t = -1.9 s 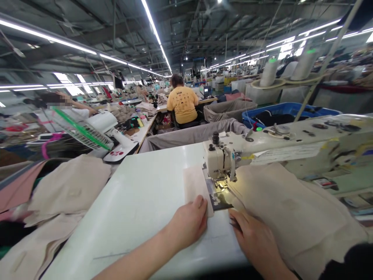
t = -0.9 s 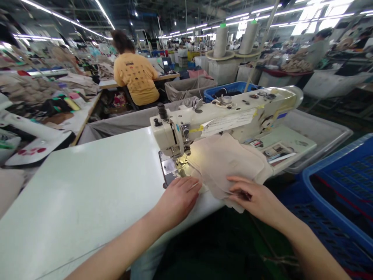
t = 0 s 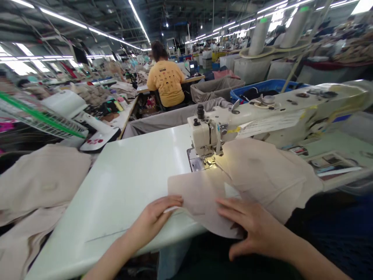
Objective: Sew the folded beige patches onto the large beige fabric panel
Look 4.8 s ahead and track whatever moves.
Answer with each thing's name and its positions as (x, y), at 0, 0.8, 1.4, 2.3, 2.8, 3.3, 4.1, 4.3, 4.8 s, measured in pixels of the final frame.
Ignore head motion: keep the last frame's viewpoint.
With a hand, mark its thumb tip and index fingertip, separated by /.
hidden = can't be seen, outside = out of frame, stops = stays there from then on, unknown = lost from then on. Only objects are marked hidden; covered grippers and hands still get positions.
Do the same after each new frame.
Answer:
folded beige patch: (205, 201) (190, 189) (190, 193) stops
small thread snips: (238, 229) (223, 192) (225, 192) (224, 190) (224, 190) (224, 190) (222, 189) stops
left hand: (172, 209)/(183, 207) (167, 194)/(168, 199) (167, 201)/(173, 195) (167, 203)/(173, 197) (166, 203)/(173, 197) (166, 203)/(174, 197) (170, 204)/(173, 195) stops
right hand: (230, 254)/(218, 213) (212, 189)/(213, 190) (212, 191)/(214, 191) (212, 191)/(213, 191) (211, 190)/(213, 191) (211, 191)/(213, 191) (210, 188)/(210, 188) stops

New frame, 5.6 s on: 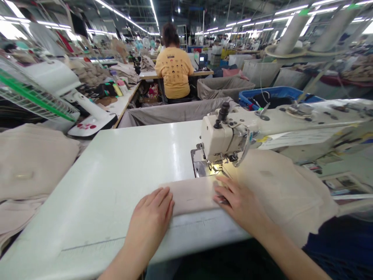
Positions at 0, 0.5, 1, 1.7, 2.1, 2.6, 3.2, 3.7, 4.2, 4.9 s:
folded beige patch: (191, 195) (201, 174) (202, 173) (204, 173) (198, 160) (191, 153) (191, 153) (180, 156) (181, 189) (181, 187)
small thread snips: (224, 201) (217, 200) (218, 198) (218, 195) hidden hidden hidden hidden hidden hidden
left hand: (172, 200)/(174, 195) (201, 165)/(201, 155) (204, 163)/(205, 156) (204, 164)/(204, 162) (209, 190)/(213, 186) (206, 173)/(211, 171) (205, 173)/(211, 167) (203, 173)/(205, 168) (209, 184)/(213, 178) (209, 183)/(213, 175)
right hand: (218, 196)/(215, 194) (212, 197)/(212, 190) (213, 196)/(213, 190) (213, 192)/(213, 189) (215, 193)/(211, 183) (213, 187)/(210, 177) (215, 190)/(211, 180) (215, 189)/(211, 182) (218, 192)/(214, 188) (217, 190)/(212, 185)

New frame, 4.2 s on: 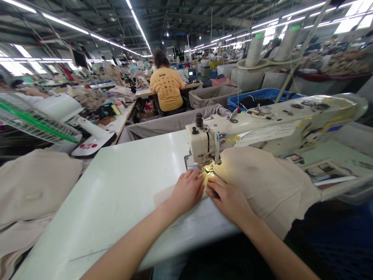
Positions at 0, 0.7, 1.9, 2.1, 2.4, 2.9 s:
folded beige patch: (176, 193) (177, 191) (173, 172) (173, 173) (173, 173) (172, 182)
left hand: (202, 186)/(206, 179) (202, 184)/(205, 177) (201, 174)/(201, 173) (200, 175)/(203, 171) (200, 176)/(203, 172) (199, 187)/(203, 179)

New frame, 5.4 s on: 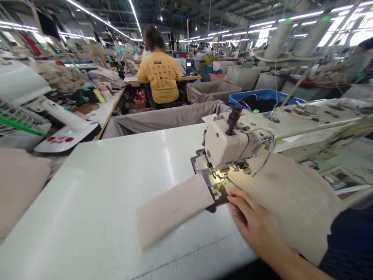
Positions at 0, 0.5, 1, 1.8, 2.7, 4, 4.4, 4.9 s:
small thread snips: hidden hidden (250, 237) (319, 278) outside hidden hidden hidden
metal bobbin case: hidden hidden hidden (256, 234) (219, 201) stops
empty metal bobbin: hidden hidden hidden (298, 252) (372, 212) hidden hidden hidden
right hand: (237, 208)/(228, 200) (236, 206)/(228, 198) (242, 225)/(231, 223) (306, 229)/(266, 235) outside/(343, 197) (326, 97)/(311, 95) (325, 110)/(297, 106) (334, 103)/(309, 109)

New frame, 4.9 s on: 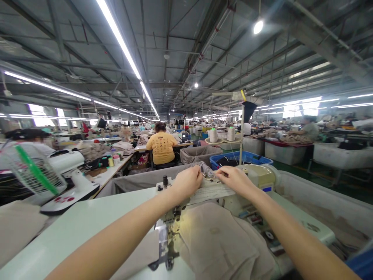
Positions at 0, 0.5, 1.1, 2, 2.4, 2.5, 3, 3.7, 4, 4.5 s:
left hand: (200, 174)/(199, 178) (197, 177)/(196, 180) (199, 174)/(198, 176) (202, 172)/(199, 174) (202, 172)/(200, 175) (202, 172)/(199, 174) (201, 173)/(202, 173) (205, 175)/(211, 175) (205, 175)/(211, 175) (205, 175)/(208, 173)
right hand: (218, 174)/(214, 177) (212, 168)/(212, 172) (211, 169)/(212, 170) (211, 171)/(213, 172) (212, 169)/(214, 171) (212, 170)/(213, 171) (212, 172)/(213, 172) (219, 164)/(218, 166) (233, 154)/(237, 155) (231, 148)/(236, 147)

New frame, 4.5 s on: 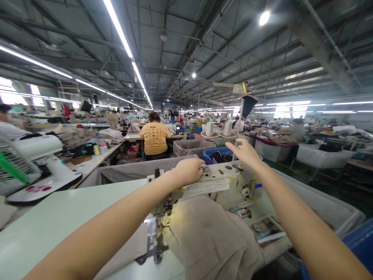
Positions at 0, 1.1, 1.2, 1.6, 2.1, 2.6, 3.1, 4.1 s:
small thread snips: hidden (214, 233) (200, 259) (192, 264) (189, 260) (183, 263) (189, 243) (179, 248)
metal bobbin case: (157, 257) hidden hidden (159, 255) (163, 248) (159, 253) (155, 261) (158, 278)
bobbin with white thread: hidden hidden hidden (174, 259) (172, 259) (165, 255) (157, 266) outside
left hand: (200, 169)/(203, 167) (202, 238)/(202, 213) (197, 255)/(197, 225) (169, 262)/(167, 245) (163, 256)/(169, 246) (163, 265)/(164, 247) (160, 262)/(164, 251) (163, 279)/outside
right hand: (228, 143)/(233, 142) (203, 229)/(192, 216) (192, 252)/(180, 243) (174, 264)/(174, 264) (173, 256)/(172, 255) (167, 257)/(166, 251) (172, 242)/(177, 255) (162, 248)/(165, 260)

